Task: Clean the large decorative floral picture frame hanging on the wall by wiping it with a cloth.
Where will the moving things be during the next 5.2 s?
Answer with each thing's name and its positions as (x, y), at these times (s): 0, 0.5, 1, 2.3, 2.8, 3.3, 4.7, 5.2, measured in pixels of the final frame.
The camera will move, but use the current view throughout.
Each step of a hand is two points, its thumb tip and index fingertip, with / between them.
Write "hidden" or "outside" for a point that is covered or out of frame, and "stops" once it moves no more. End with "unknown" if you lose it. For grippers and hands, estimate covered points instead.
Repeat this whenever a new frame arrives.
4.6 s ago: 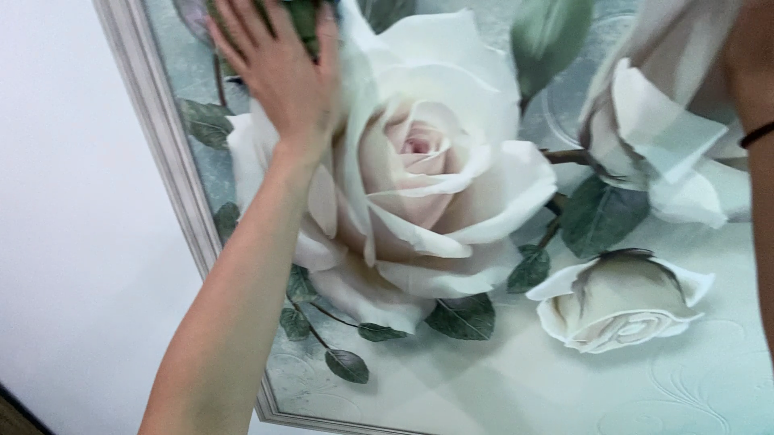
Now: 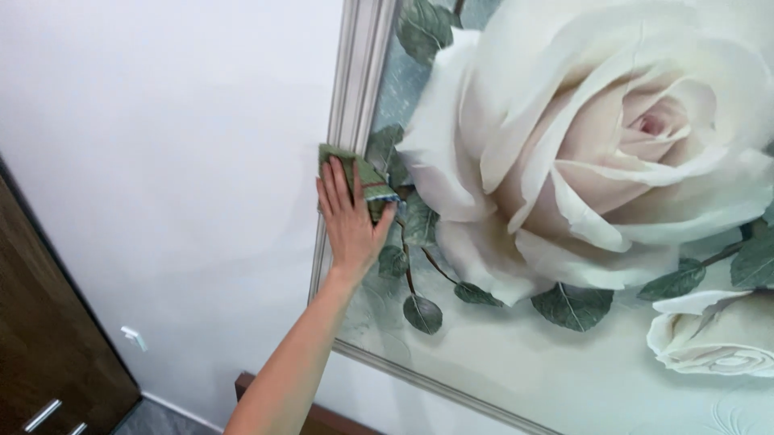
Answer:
green cleaning cloth: (359, 185) outside hidden hidden (524, 221) (549, 281) (602, 380) (654, 395)
left hand: (395, 203)/(351, 162) (482, 16)/outside unknown

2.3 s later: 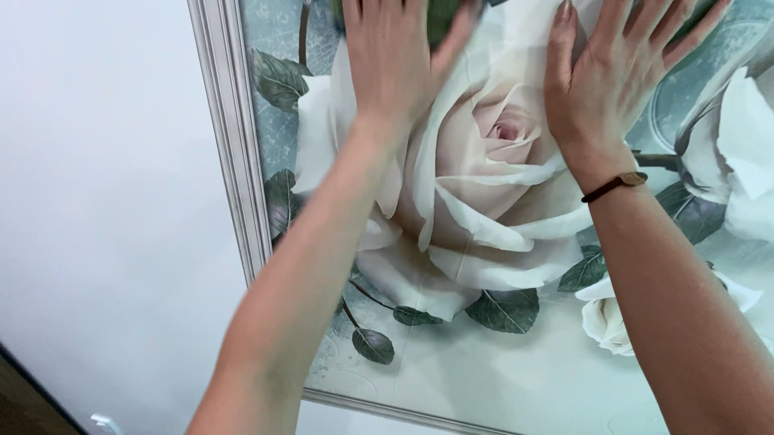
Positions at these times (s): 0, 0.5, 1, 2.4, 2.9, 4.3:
green cleaning cloth: hidden (427, 225) (453, 274) (526, 351) (573, 353) (588, 223)

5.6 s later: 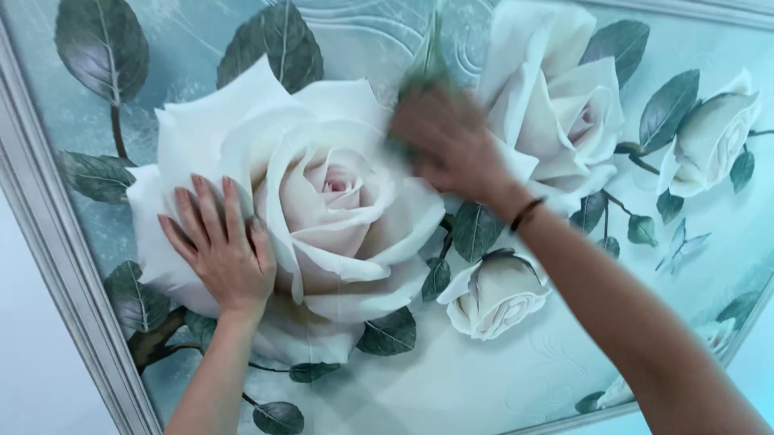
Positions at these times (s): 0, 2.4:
green cleaning cloth: (423, 111) (605, 76)
left hand: (256, 224)/(228, 181) (246, 241)/(215, 197)
right hand: (422, 168)/(403, 129) (594, 68)/(611, 34)

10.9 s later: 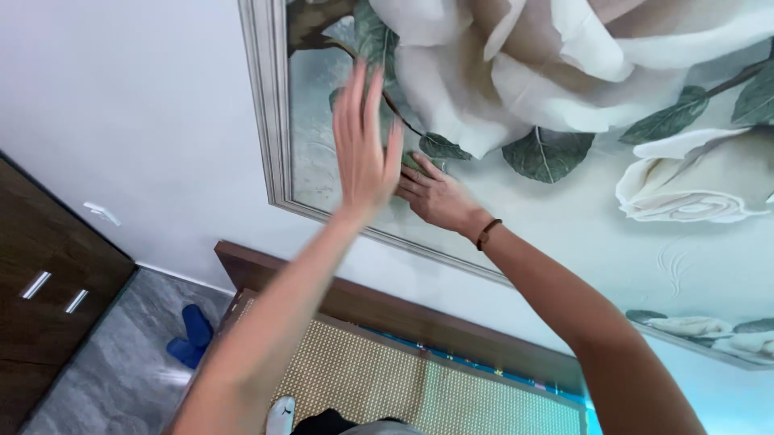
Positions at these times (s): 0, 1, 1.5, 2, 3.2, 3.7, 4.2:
green cleaning cloth: (411, 168) (307, 152) (239, 185) outside hidden outside outside
left hand: (400, 124)/(374, 74) (335, 156)/(288, 136) (236, 171)/(217, 188) outside unknown

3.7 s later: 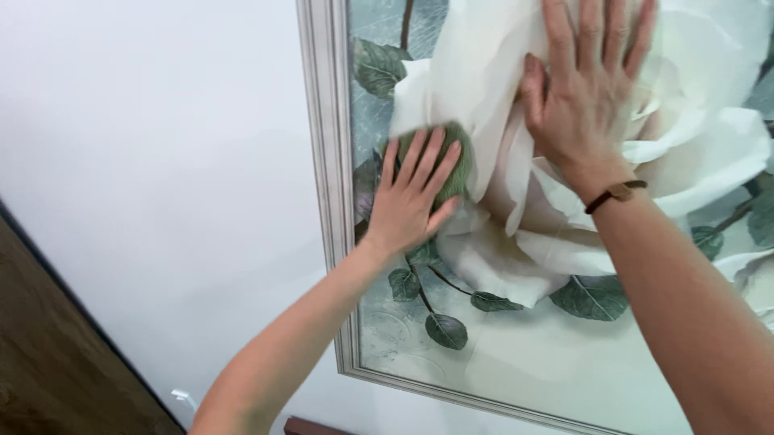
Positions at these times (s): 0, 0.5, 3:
green cleaning cloth: (429, 163) (452, 8) outside
left hand: (460, 201)/(455, 143) (485, 0)/outside outside
right hand: (535, 66)/outside (545, 61)/outside outside

